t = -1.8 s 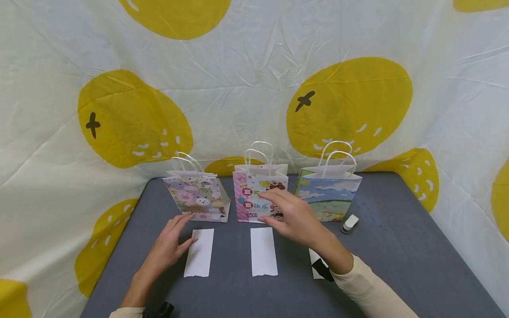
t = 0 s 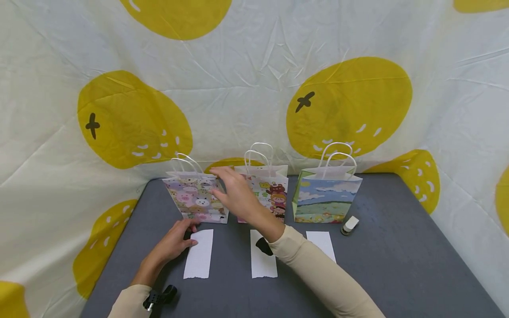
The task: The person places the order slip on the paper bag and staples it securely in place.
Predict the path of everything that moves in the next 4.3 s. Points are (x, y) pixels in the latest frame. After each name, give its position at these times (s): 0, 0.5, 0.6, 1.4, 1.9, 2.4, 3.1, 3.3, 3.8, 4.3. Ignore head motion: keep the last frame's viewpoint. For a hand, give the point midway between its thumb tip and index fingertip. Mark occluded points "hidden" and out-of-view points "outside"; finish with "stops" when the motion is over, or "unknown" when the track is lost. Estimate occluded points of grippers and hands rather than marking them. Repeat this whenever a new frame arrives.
white paper order slip: (199, 254) (198, 251) (198, 247) (194, 209) (193, 201) stops
left hand: (202, 233) (200, 233) (197, 231) (185, 195) (184, 191) (178, 184) (188, 185) stops

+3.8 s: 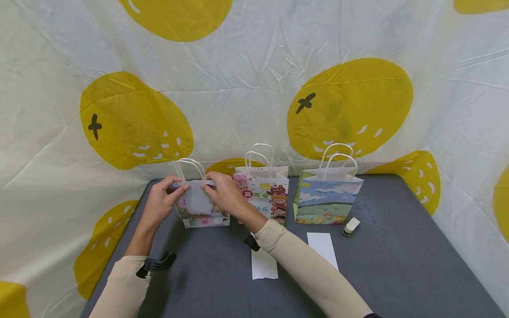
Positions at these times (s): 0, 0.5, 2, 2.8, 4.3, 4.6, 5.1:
right hand: (206, 186) (206, 187) (221, 189) (256, 199) (327, 216) (335, 220) (347, 220)

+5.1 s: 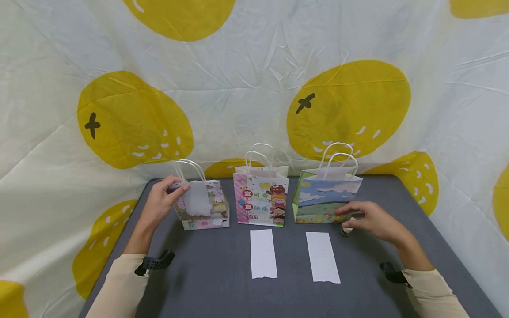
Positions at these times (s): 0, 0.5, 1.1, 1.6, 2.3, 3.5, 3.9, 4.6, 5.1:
small white stapler: (348, 227) (348, 227) (350, 227) (350, 227) (349, 226) (345, 221) (340, 219) (327, 217) (320, 215)
right hand: (346, 220) (354, 224) (356, 228) (355, 228) (355, 226) (353, 224) (348, 220) (334, 217) (328, 212)

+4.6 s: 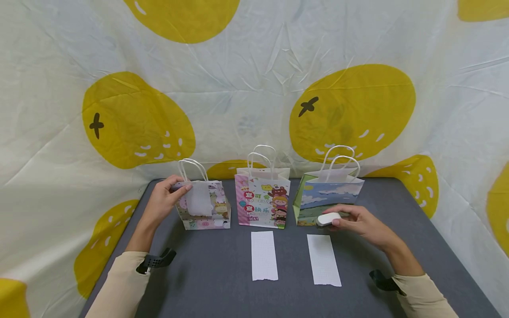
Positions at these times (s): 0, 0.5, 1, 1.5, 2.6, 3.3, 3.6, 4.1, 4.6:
small white stapler: (328, 219) (322, 217) (316, 212) (299, 210) (258, 195) (239, 186) (233, 178) (222, 171) (214, 164)
right hand: (335, 219) (330, 214) (323, 206) (305, 206) (264, 189) (244, 180) (237, 173) (227, 165) (219, 157)

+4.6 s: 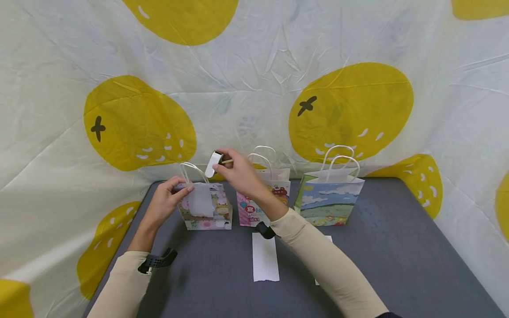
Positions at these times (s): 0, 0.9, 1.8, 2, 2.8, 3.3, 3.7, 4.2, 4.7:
small white stapler: (213, 165) (198, 175) (197, 179) (197, 178) (198, 186) stops
right hand: (218, 158) (203, 170) (201, 172) (199, 171) (203, 170) (202, 187) stops

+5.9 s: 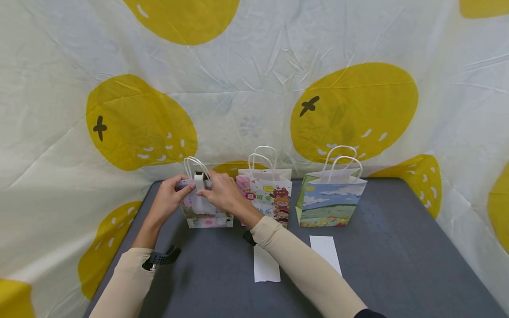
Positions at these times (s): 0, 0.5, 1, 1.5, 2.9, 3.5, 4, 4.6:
small white stapler: (200, 184) (199, 180) (202, 175) (208, 171) (236, 178) (260, 190) (288, 199) (324, 211)
right hand: (204, 186) (203, 180) (199, 177) (211, 174) (238, 181) (261, 193) (289, 204) (326, 214)

